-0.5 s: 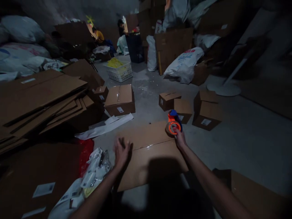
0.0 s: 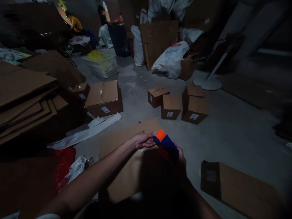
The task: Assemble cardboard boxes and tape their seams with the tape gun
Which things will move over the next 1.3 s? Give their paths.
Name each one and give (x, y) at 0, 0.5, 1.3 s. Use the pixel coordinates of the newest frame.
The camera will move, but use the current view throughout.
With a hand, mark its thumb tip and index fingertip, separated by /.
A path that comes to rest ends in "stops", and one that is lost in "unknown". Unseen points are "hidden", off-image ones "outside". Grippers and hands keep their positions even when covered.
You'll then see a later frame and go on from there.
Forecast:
blue and orange tape gun: (166, 145) (171, 139) (173, 136)
large brown cardboard box: (135, 161) (144, 153) (147, 156)
left hand: (157, 134)/(156, 139) (159, 117)/(156, 117) (159, 120)/(158, 122)
right hand: (165, 153)/(173, 143) (171, 144)/(177, 136) (175, 141)/(178, 133)

